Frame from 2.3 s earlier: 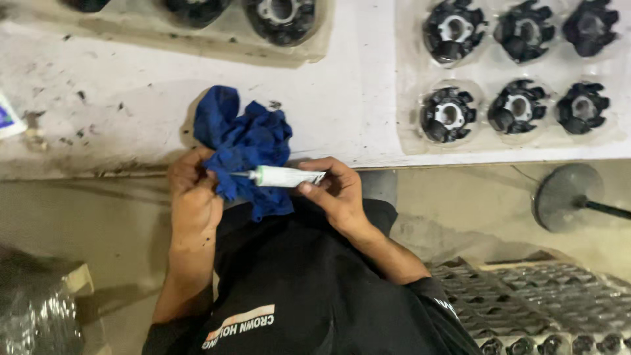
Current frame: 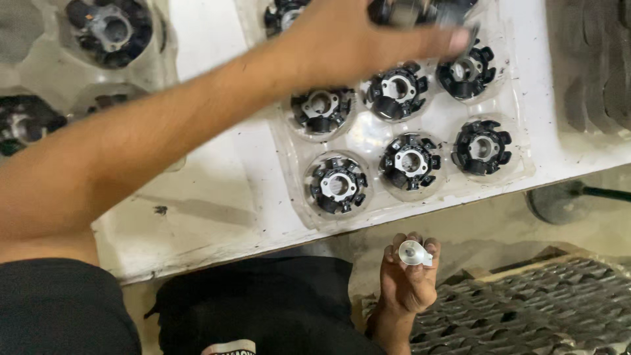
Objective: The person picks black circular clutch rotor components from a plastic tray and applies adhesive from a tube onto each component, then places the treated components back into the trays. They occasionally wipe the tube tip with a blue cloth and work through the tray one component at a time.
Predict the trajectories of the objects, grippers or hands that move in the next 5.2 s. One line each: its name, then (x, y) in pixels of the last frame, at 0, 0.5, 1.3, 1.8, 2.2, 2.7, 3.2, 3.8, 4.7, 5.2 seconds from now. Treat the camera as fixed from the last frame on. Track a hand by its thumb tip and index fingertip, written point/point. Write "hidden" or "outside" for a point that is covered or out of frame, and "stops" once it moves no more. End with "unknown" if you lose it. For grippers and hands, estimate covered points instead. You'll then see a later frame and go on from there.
white and blue adhesive tube: (414, 253) (350, 251) (331, 290) (324, 296) (325, 294) (323, 296) (333, 291) (328, 293) (409, 215) (388, 231)
black circular rotor: (419, 10) (200, 225) (198, 302) (206, 284) (207, 274) (210, 269) (229, 255) (242, 244) hidden hidden
left hand: (427, 99)/(399, 32) (172, 245)/(209, 176) (195, 315)/(221, 273) (201, 290)/(229, 257) (199, 284)/(228, 250) (178, 262)/(220, 235) (178, 235)/(226, 209) (200, 223)/(242, 207) unknown
right hand: (415, 266)/(427, 249) (361, 270)/(381, 256) (346, 301)/(364, 314) (333, 307)/(351, 326) (335, 302)/(352, 325) (333, 306)/(353, 325) (341, 306)/(364, 325) (336, 304)/(355, 324) (415, 238)/(429, 247) (394, 238)/(413, 254)

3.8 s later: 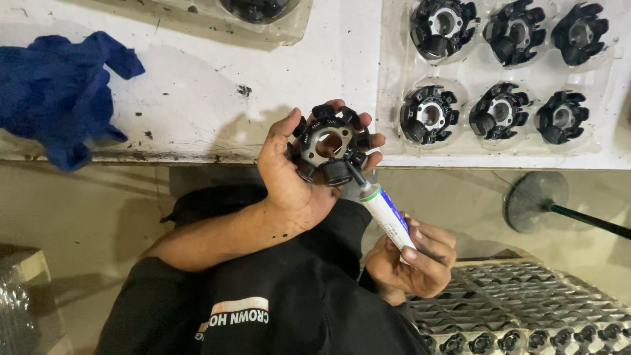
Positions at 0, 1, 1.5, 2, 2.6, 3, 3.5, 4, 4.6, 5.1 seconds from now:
white and blue adhesive tube: (387, 216) (459, 170) (427, 185) (419, 184) (458, 146) (464, 162) (363, 208) (360, 215) (362, 216) (361, 209)
black circular rotor: hidden hidden hidden hidden (522, 110) (353, 109) (273, 140) (277, 163) (283, 149) (273, 140)
right hand: (393, 227)/(412, 246) (463, 191)/(470, 202) (430, 192)/(447, 208) (425, 201)/(437, 213) (455, 173)/(471, 188) (460, 185)/(476, 185) (375, 223)/(395, 231) (371, 231)/(394, 247) (369, 224)/(391, 247) (372, 222)/(394, 240)

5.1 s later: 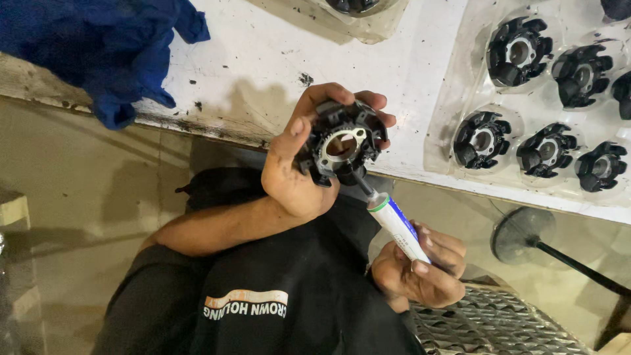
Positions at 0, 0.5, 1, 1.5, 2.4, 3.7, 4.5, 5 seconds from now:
white and blue adhesive tube: (396, 225) (404, 225) (398, 225) (398, 225) (486, 206) (484, 175) (495, 164) (496, 161)
left hand: (302, 123)/(346, 112) (302, 119)/(355, 105) (304, 118)/(352, 110) (299, 111)/(350, 110) outside outside (274, 120)/(265, 99) (263, 86)/(248, 71)
right hand: (407, 240)/(426, 262) (403, 265)/(432, 267) (408, 246)/(427, 266) (400, 234)/(422, 254) (488, 222)/(497, 237) (489, 196)/(495, 210) (494, 187)/(503, 202) (494, 185)/(503, 199)

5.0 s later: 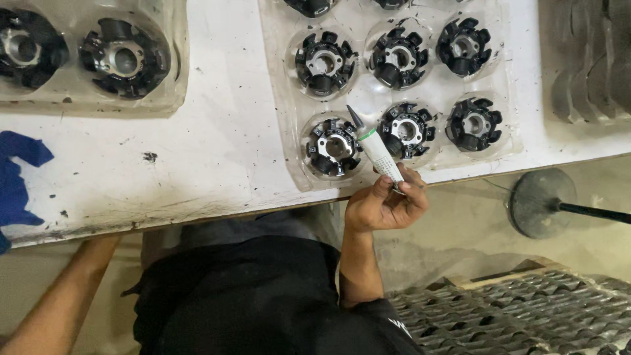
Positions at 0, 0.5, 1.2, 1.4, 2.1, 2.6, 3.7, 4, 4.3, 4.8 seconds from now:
white and blue adhesive tube: (379, 155) (377, 160) (414, 148) (421, 143) (402, 134) (401, 134) (391, 132) (393, 131) (408, 131) (298, 165)
clear plastic tray of rotors: (79, 47) (79, 47) (79, 47) (79, 47) (100, 75) hidden (40, 58) (39, 61) outside outside
left hand: (161, 169)/(149, 161) (161, 195)/(149, 194) (135, 237)/(119, 243) (169, 262)/(161, 258) (80, 86)/(69, 72) unknown
right hand: (386, 177)/(403, 187) (383, 181)/(402, 191) (428, 171)/(443, 174) (436, 162)/(450, 164) (430, 144)/(445, 146) (428, 144)/(441, 146) (416, 139)/(430, 143) (420, 139)/(432, 142) (436, 149)/(448, 147) (317, 179)/(315, 161)

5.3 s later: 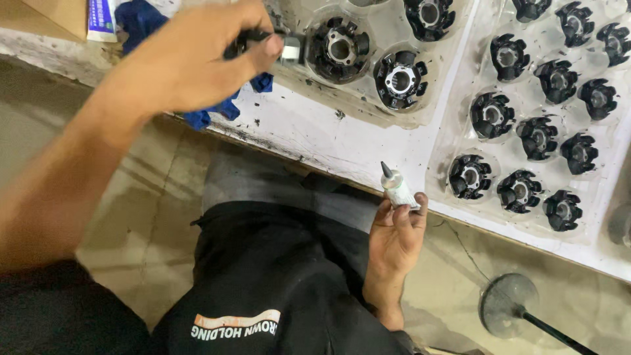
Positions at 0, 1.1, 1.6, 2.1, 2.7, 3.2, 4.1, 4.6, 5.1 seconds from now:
white and blue adhesive tube: (398, 190) (392, 236) (384, 234) (383, 234) (393, 232) (390, 232) (408, 213) (415, 210) (406, 197)
black circular rotor: (264, 46) (308, 148) (311, 147) (308, 144) (322, 155) (325, 156) hidden hidden (270, 46)
black circular rotor: (339, 49) (339, 49) (339, 49) (339, 49) (339, 49) (339, 49) (339, 49) (338, 70) (351, 130)
left hand: (275, 56)/(260, 43) (322, 173)/(353, 148) (319, 155)/(356, 146) (307, 141)/(346, 136) (300, 138)/(338, 128) (301, 136)/(339, 130) unknown
right hand: (406, 209)/(420, 196) (411, 242)/(429, 268) (393, 244)/(413, 271) (370, 292)/(412, 273) (400, 252)/(420, 273) (389, 264)/(417, 269) (422, 230)/(439, 224) (427, 228)/(443, 220) (407, 218)/(422, 215)

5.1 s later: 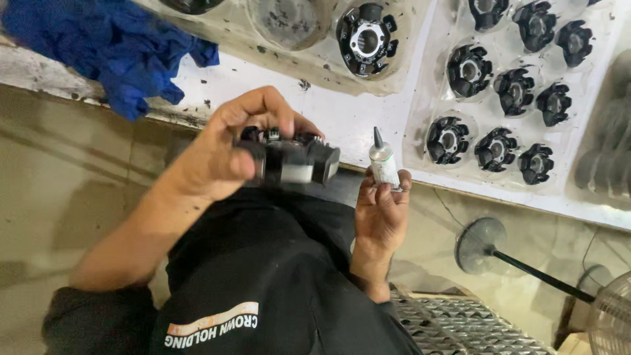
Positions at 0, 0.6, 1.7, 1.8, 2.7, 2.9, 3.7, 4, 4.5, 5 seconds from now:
white and blue adhesive tube: (384, 166) (359, 179) (356, 213) (358, 214) (360, 218) (369, 215) (370, 214) (369, 213) (408, 213) (413, 206)
black circular rotor: (288, 160) (267, 161) (214, 189) (202, 187) (180, 176) (207, 165) (257, 156) (265, 157) hidden hidden
left hand: (256, 153)/(299, 111) (265, 140)/(296, 107) (302, 174)/(320, 140) (296, 171)/(311, 135) (278, 145)/(308, 129) (249, 127)/(288, 111) (267, 126)/(303, 115) (265, 117)/(308, 113) unknown
right hand: (386, 188)/(401, 182) (366, 208)/(383, 186) (348, 257)/(382, 248) (357, 223)/(385, 244) (357, 244)/(383, 252) (368, 251)/(397, 251) (377, 219)/(397, 248) (377, 216)/(398, 245) (414, 231)/(434, 245) (421, 219)/(438, 236)

